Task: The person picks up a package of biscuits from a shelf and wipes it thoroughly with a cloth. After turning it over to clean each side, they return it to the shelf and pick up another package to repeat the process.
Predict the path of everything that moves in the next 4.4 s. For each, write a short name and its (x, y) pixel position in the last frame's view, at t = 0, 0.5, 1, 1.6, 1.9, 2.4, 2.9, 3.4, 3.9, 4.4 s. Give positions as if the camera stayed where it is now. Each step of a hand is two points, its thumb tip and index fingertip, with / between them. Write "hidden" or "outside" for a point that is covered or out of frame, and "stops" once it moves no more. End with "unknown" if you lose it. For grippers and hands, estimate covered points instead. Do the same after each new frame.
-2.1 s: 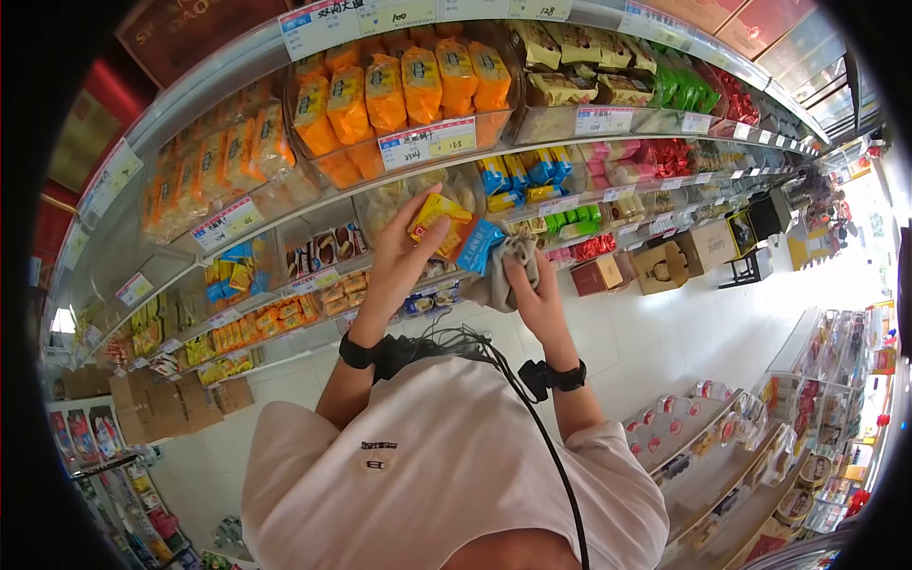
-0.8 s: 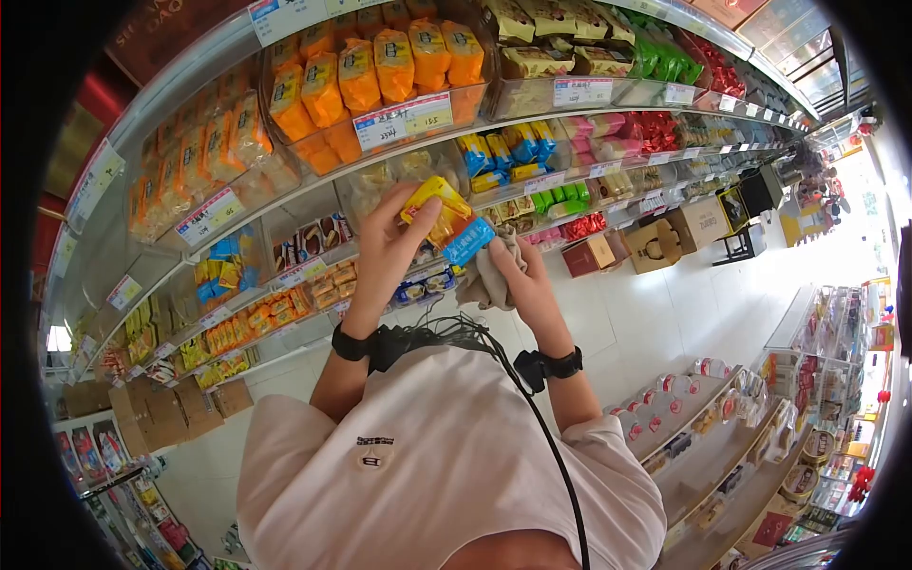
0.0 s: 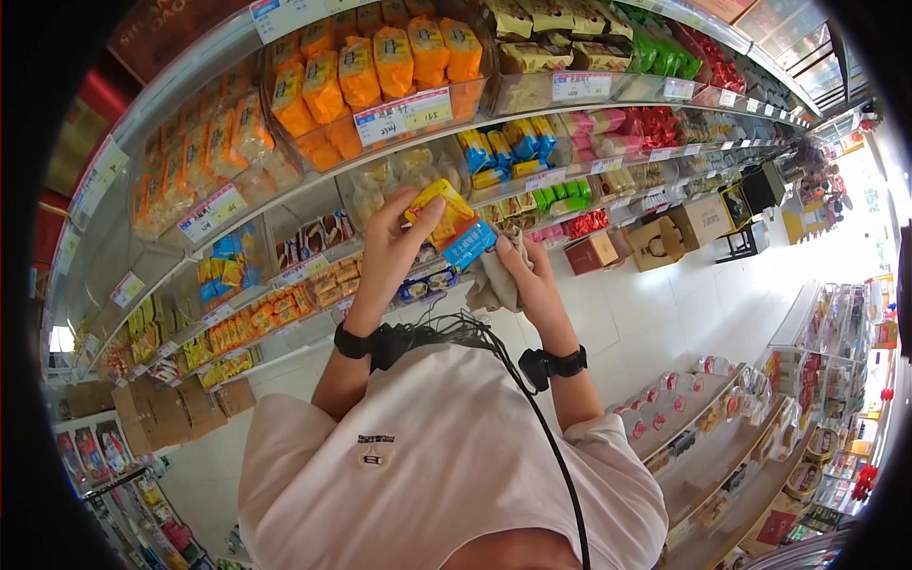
grey cleaning cloth: (496, 276) (507, 279) (503, 246) (487, 275) (493, 276) (494, 275) (488, 225) (490, 227) (447, 250) (490, 268)
yellow and blue biscuit package: (450, 224) (450, 240) (457, 233) (442, 226) (446, 227) (445, 240) (462, 236) (454, 241) (414, 224) (441, 255)
left hand: (441, 203)/(440, 207) (435, 203)/(438, 213) (451, 217)/(451, 194) (432, 202)/(430, 194) (433, 204)/(433, 197) (435, 203)/(439, 200) (477, 242)/(471, 209) (471, 250)/(453, 214) (412, 213)/(400, 196) (424, 252)/(450, 224)
right hand: (503, 240)/(488, 247) (489, 283)/(500, 274) (523, 231)/(492, 221) (487, 250)/(477, 242) (486, 261)/(480, 250) (477, 296)/(482, 278) (500, 219)/(483, 202) (484, 228)/(482, 222) (421, 274)/(427, 254) (462, 308)/(470, 254)

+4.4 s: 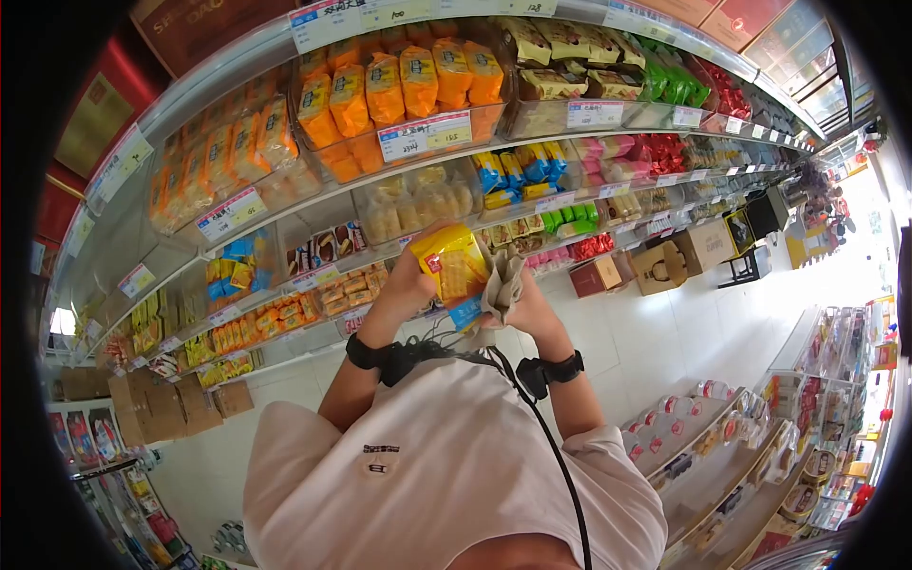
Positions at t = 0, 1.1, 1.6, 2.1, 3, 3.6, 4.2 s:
grey cleaning cloth: (502, 286) (512, 235) (461, 248) (498, 262) (491, 252) (502, 245) (530, 255)
yellow and blue biscuit package: (456, 272) (432, 238) (428, 234) (443, 241) (452, 246) (459, 211) (485, 262)
left hand: (442, 268)/(465, 242) (401, 217)/(427, 213) (437, 221)/(446, 223) (462, 238)/(463, 228) (470, 269)/(470, 221) (468, 242)/(449, 186) (482, 237)/(492, 237)
right hand: (473, 324)/(482, 272) (500, 240)/(506, 222) (465, 271)/(460, 221) (509, 282)/(487, 237) (492, 269)/(491, 223) (489, 257)/(485, 244) (517, 277)/(526, 234)

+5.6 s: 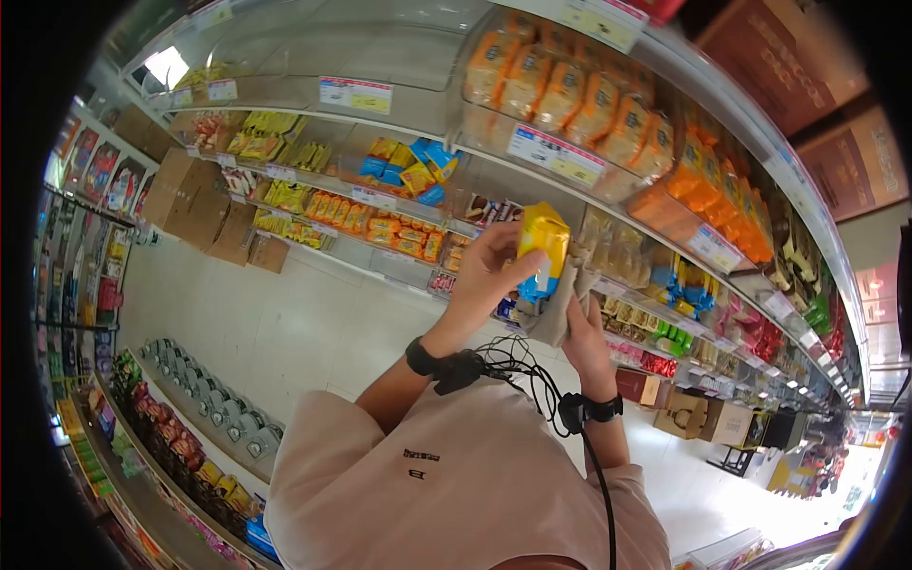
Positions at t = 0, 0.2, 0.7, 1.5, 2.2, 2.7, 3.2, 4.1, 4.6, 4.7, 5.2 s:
grey cleaning cloth: (561, 299) (520, 265) (516, 272) (647, 338) (695, 421) (693, 433) (717, 378) (688, 368) (670, 371) (668, 368) (677, 310)
yellow and blue biscuit package: (540, 252) (483, 230) (394, 167) (457, 184) hidden hidden hidden hidden hidden hidden hidden
yellow and blue biscuit package: hidden hidden hidden hidden (712, 297) (713, 296) (716, 352) (681, 346) (663, 346) (658, 339) (623, 309)
left hand: (539, 258)/(532, 229) (480, 229)/(482, 224) (409, 178)/(395, 168) (535, 219)/(534, 234) (713, 309)/(714, 290) (714, 308)/(719, 288) (712, 371)/(719, 329) (675, 345)/(679, 315) (655, 346)/(663, 313) (650, 341)/(657, 306) (617, 315)/(618, 278)
right hand: (548, 307)/(556, 278) (503, 278)/(508, 258) (503, 276)/(511, 264) (657, 336)/(659, 322) (703, 431)/(702, 417) (701, 441)/(698, 429) (703, 382)/(728, 369) (688, 368)/(687, 348) (666, 368)/(663, 355) (663, 364)/(662, 350) (675, 323)/(683, 306)

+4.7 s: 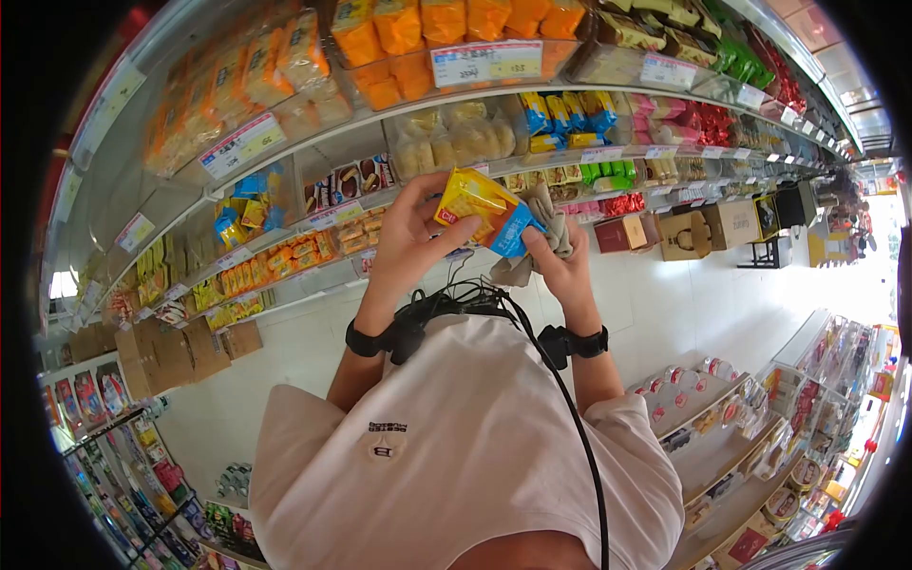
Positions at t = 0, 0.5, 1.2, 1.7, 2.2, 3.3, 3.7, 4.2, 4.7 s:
grey cleaning cloth: (539, 232) (500, 161) (579, 244) (600, 234) (590, 242) (586, 231) (564, 242) (576, 219) (583, 246)
yellow and blue biscuit package: (486, 212) (423, 208) (549, 244) (581, 244) (552, 241) (542, 265) (534, 271) (534, 252) (543, 214)
left hand: (474, 222)/(458, 177) (420, 219)/(398, 181) (545, 247)/(533, 212) (571, 230)/(560, 219) (542, 236)/(531, 216) (549, 254)/(542, 222) (543, 267)/(537, 236) (522, 233)/(518, 206) (563, 222)/(536, 187)
right hand: (524, 233)/(521, 216) (501, 179)/(509, 150) (559, 259)/(564, 232) (587, 249)/(590, 242) (585, 243)/(581, 236) (576, 237)/(577, 216) (555, 247)/(561, 231) (548, 246)/(546, 217) (571, 253)/(581, 225)

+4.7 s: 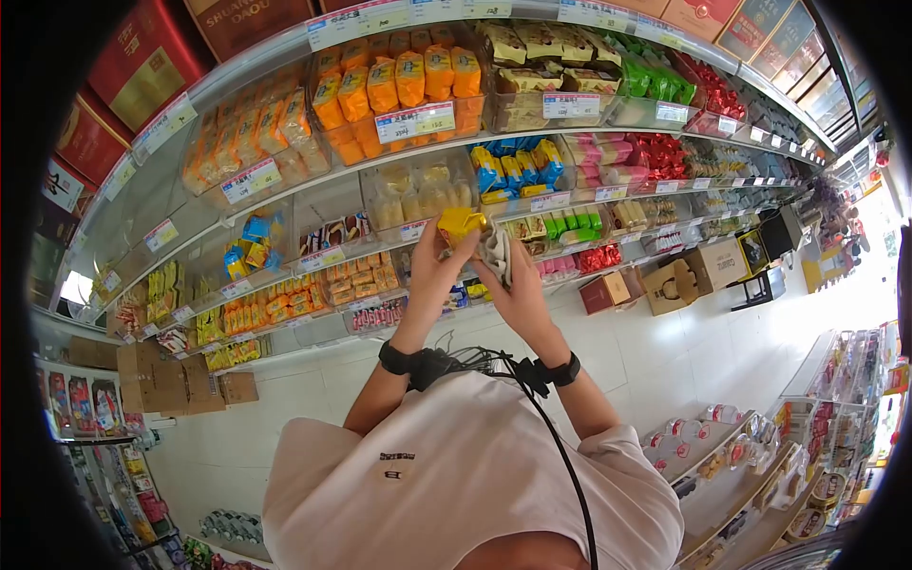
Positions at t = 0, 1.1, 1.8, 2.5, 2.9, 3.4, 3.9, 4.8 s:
grey cleaning cloth: (496, 254) (570, 244) (462, 263) (366, 293) (388, 269) (419, 209) (385, 230) (322, 281)
yellow and blue biscuit package: (460, 231) (546, 248) (400, 235) (317, 245) (341, 234) (335, 231) (347, 253) (226, 264)
left hand: (472, 232)/(458, 213) (537, 222)/(523, 215) (369, 229)/(371, 203) (302, 222)/(308, 202) (337, 214)/(334, 192) (335, 217)/(330, 199) (362, 258)/(343, 209) (222, 260)/(213, 267)
right hand: (484, 259)/(492, 237) (570, 237)/(551, 240) (451, 253)/(443, 240) (347, 278)/(353, 264) (371, 261)/(373, 263) (414, 200)/(410, 200) (375, 219)/(374, 220) (311, 280)/(322, 275)

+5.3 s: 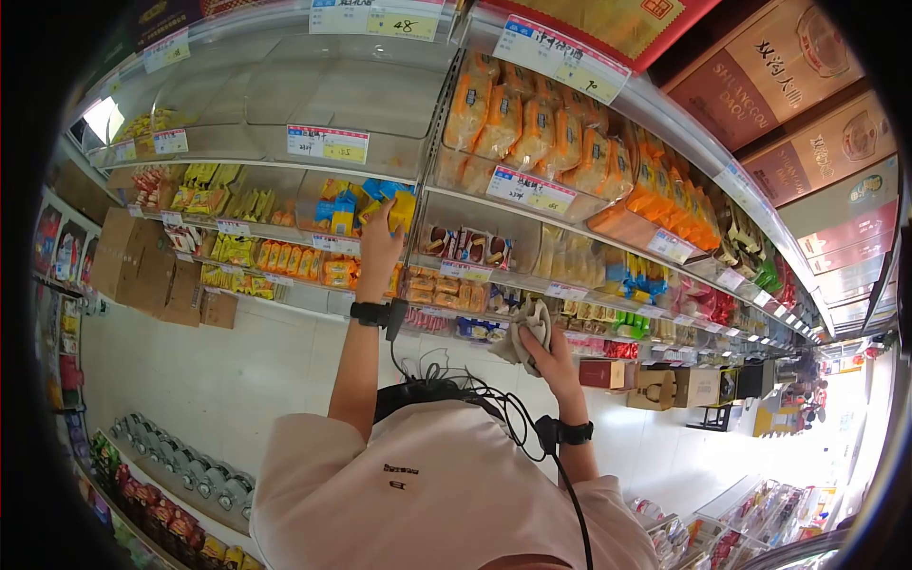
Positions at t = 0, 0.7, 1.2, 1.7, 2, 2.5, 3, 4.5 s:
grey cleaning cloth: (523, 338) (579, 336) (665, 365) (677, 377) (680, 377) (669, 372) (675, 345) (666, 329)
yellow and blue biscuit package: hidden hidden hidden (647, 269) (635, 261) (664, 293) (669, 342) (633, 330)
left hand: (402, 227)/(391, 199) (403, 211)/(398, 194) (623, 294)/(618, 294) (651, 277)/(651, 263) (632, 277)/(637, 262) (662, 302)/(665, 286) (657, 348)/(671, 328) (632, 349)/(637, 320)
right hand: (523, 332)/(521, 327) (596, 337)/(590, 319) (685, 366)/(672, 351) (689, 379)/(681, 368) (691, 377)/(683, 366) (680, 372)/(673, 361) (678, 345)/(668, 333) (663, 335)/(668, 319)

